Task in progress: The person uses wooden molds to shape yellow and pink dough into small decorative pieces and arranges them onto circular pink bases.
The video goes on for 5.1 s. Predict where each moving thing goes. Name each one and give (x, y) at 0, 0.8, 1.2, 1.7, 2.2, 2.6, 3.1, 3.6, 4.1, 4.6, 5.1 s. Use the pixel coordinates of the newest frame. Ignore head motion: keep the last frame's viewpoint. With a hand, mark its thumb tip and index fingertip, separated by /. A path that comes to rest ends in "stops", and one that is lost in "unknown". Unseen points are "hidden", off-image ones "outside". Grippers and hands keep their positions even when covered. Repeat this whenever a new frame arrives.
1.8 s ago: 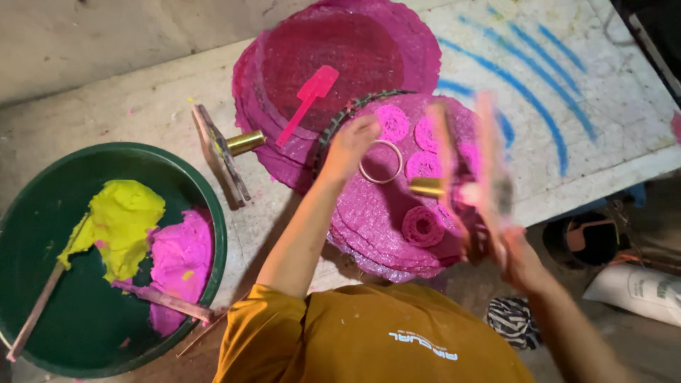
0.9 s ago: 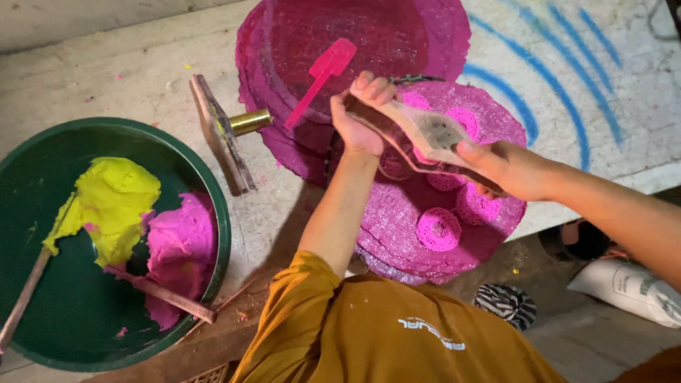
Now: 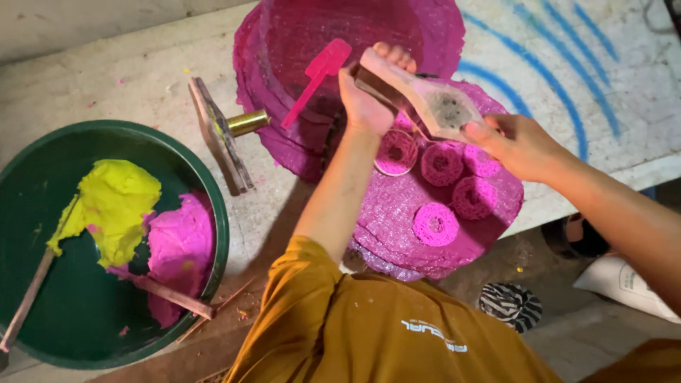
wooden press with brass nozzle and pink dough: (431, 106) (524, 151) (557, 169) (443, 178) (406, 171) (420, 157) (419, 165) (481, 156) (559, 179) (503, 118) (362, 22)
white plastic ring: (395, 152) (397, 150) (397, 192) (397, 196) (397, 196) (397, 196) (397, 196) (401, 189) (402, 193) (320, 189) (290, 267)
left hand: (356, 57)/(379, 56) (401, 176)/(391, 122) (397, 219)/(387, 159) (369, 116)/(398, 105) (323, 120)/(335, 131) (343, 110)/(353, 121) (346, 117)/(353, 129) (399, 205)/(400, 183) (412, 219)/(382, 160) (342, 218)/(286, 175) (306, 284)/(261, 253)
right hand: (474, 126)/(494, 151) (558, 204)/(498, 181) (591, 224)/(520, 208) (491, 193)/(474, 231) (440, 180)/(458, 216) (453, 171)/(458, 182) (454, 174)/(461, 195) (526, 192)/(503, 214) (589, 234)/(531, 235) (521, 173)/(483, 176) (367, 52)/(385, 27)

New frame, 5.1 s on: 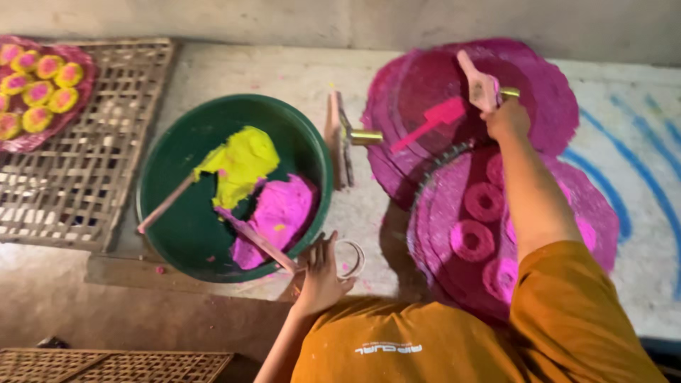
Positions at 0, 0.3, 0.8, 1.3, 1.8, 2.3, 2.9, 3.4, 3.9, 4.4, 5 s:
wooden press with brass nozzle and pink dough: (484, 90) (469, 88) stops
wooden press with brass nozzle and yellow dough: (342, 138) (342, 138) (362, 112) (297, 361) outside (98, 306) (99, 247) (115, 234) (118, 223) (115, 213) (77, 204)
wooden stick with pink dough: (259, 242) (259, 242) (259, 242) (259, 242) (259, 242) (259, 242) (247, 229) (255, 231) (292, 212) stops
wooden stick with yellow dough: (176, 195) (176, 195) (176, 195) (176, 195) (176, 195) (176, 195) (176, 195) (176, 195) (231, 190) (235, 210) (244, 190)
left hand: (354, 279)/(332, 232) (363, 280)/(343, 229) (318, 334)/(327, 316) (329, 351)/(340, 313) outside/(187, 373) (107, 345)/(145, 323) (133, 262)/(120, 251) (153, 255)/(140, 246) (151, 237)/(115, 220) (139, 219)/(111, 203) (94, 205)/(53, 187)
right hand: (482, 113)/(505, 99) (368, 142)/(390, 123) (405, 155)/(384, 146) (355, 353)/(333, 312) outside (169, 228)/(140, 227) (277, 242)/(280, 233) (263, 241)/(263, 234) (226, 204)/(235, 199) (246, 224)/(231, 214) (244, 196)/(249, 191)

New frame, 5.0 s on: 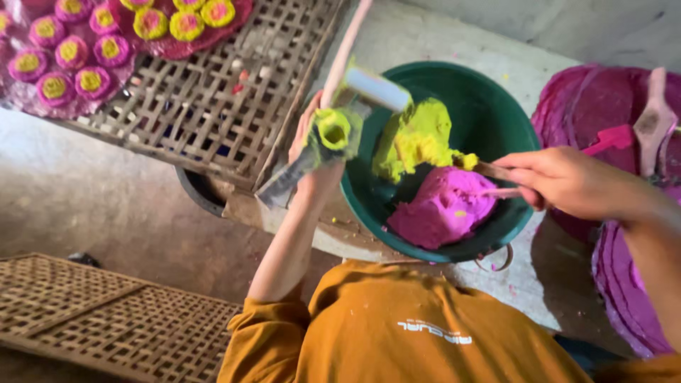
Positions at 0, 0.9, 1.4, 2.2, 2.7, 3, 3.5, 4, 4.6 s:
wooden press with brass nozzle and yellow dough: (333, 122) (389, 171) (384, 166) (378, 128) (379, 115) (346, 87) (396, 149) (614, 318) outside
wooden stick with yellow dough: (484, 168) (448, 185) (454, 192) (419, 141) (420, 159) (438, 161) (441, 152) (442, 145) (442, 145)
left hand: (353, 130)/(325, 97) (398, 187)/(388, 152) (391, 177)/(388, 152) (380, 131)/(368, 100) (386, 135)/(384, 102) (356, 111)/(331, 72) (399, 193)/(404, 172) (617, 353)/(623, 325) outside
right hand: (510, 177)/(495, 172) (526, 205)/(500, 188) (507, 215)/(491, 195) (460, 192)/(435, 137) (433, 188)/(432, 162) (466, 194)/(457, 174) (453, 175)/(441, 154) outside outside

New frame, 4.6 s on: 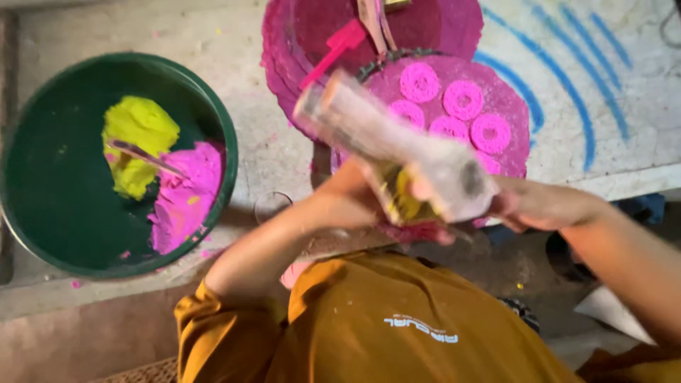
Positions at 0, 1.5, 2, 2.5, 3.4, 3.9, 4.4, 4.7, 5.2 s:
wooden press with brass nozzle and yellow dough: (426, 170) (459, 80) (448, 82) (507, 97) (503, 147) (494, 147) (542, 137) (538, 138) (572, 100)
left hand: (413, 220)/(428, 174) (369, 0)/(391, 4) (367, 6)/(385, 20) (437, 20)/(450, 27) (436, 74)/(446, 83) (429, 70)/(442, 84) (482, 54)/(491, 67) (473, 59)/(484, 74) (537, 5)/(534, 33)
right hand: (502, 203)/(433, 211) (519, 98)/(507, 141) (482, 99)/(489, 137) (546, 116)/(534, 159) (544, 166)/(537, 210) (525, 169)/(517, 198) (576, 159)/(570, 192) (569, 156)/(560, 185) (609, 119)/(593, 159)

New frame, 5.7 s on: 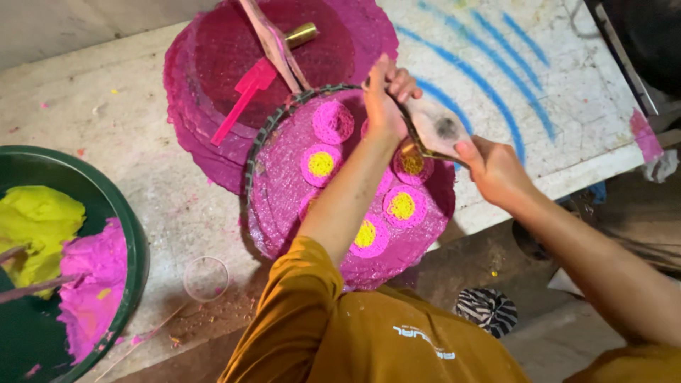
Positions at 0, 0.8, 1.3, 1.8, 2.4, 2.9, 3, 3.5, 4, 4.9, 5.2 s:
wooden press with brass nozzle and yellow dough: (434, 128) (402, 105) (357, 95) (350, 84) (375, 64) (362, 46) (365, 45) (377, 43) stops
round pink sheet with dough rosettes: (354, 186) (354, 186) (354, 186) (354, 186) (354, 186) (354, 186) (354, 186) (354, 186) (403, 186) (548, 52) (551, 14)
left hand: (386, 57)/(391, 79) (348, 36)/(355, 58) (292, 22)/(302, 45) (289, 13)/(300, 33) (309, 105)/(305, 102) (284, 255)/(276, 240) (288, 259)/(280, 243) (308, 220)/(291, 196) (334, 210)/(332, 182) (487, 43)/(495, 9) (492, 3)/outside
right hand: (462, 143)/(464, 159) (426, 120)/(431, 128) (381, 107)/(386, 111) (379, 94)/(389, 105) (403, 89)/(406, 104) (380, 61)/(389, 47) (383, 59)/(388, 46) (487, 145)/(491, 135) (471, 135)/(472, 131) outside outside

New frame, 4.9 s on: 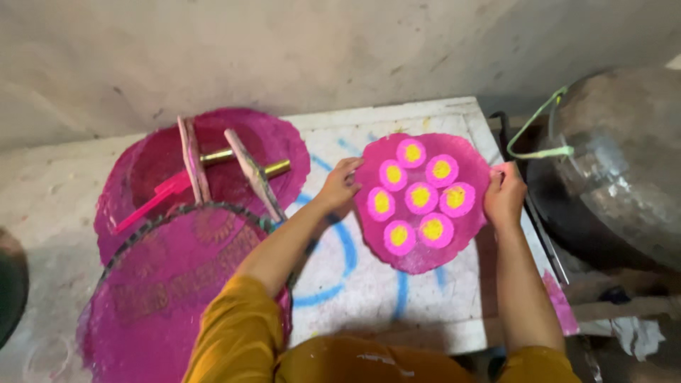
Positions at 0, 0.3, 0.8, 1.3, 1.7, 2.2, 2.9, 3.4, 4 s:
wooden press with brass nozzle and pink dough: (193, 160) (193, 160) (193, 160) (193, 160) (193, 160) (208, 146) (170, 113) outside outside
white plastic ring: (61, 375) (61, 375) (61, 375) (61, 375) (50, 382) (56, 368) (82, 344) (102, 346) (102, 346)
round pink sheet with dough rosettes: (421, 200) (431, 167) (420, 137) stops
round woven tray stacked with pink sheets: (186, 301) (186, 301) (210, 299) (189, 312) (129, 316) stops
left hand: (362, 185)/(365, 160) (367, 153)/(364, 134) (129, 324)/(77, 331) (121, 360)/(115, 341) outside/(50, 361) outside outside outside outside
right hand: (494, 168)/(495, 168) (496, 161)/(514, 148) (344, 263)/(340, 251) (280, 279)/(275, 284) (298, 251)/(306, 244) (211, 180)/(224, 167) (167, 153)/(182, 166) outside outside

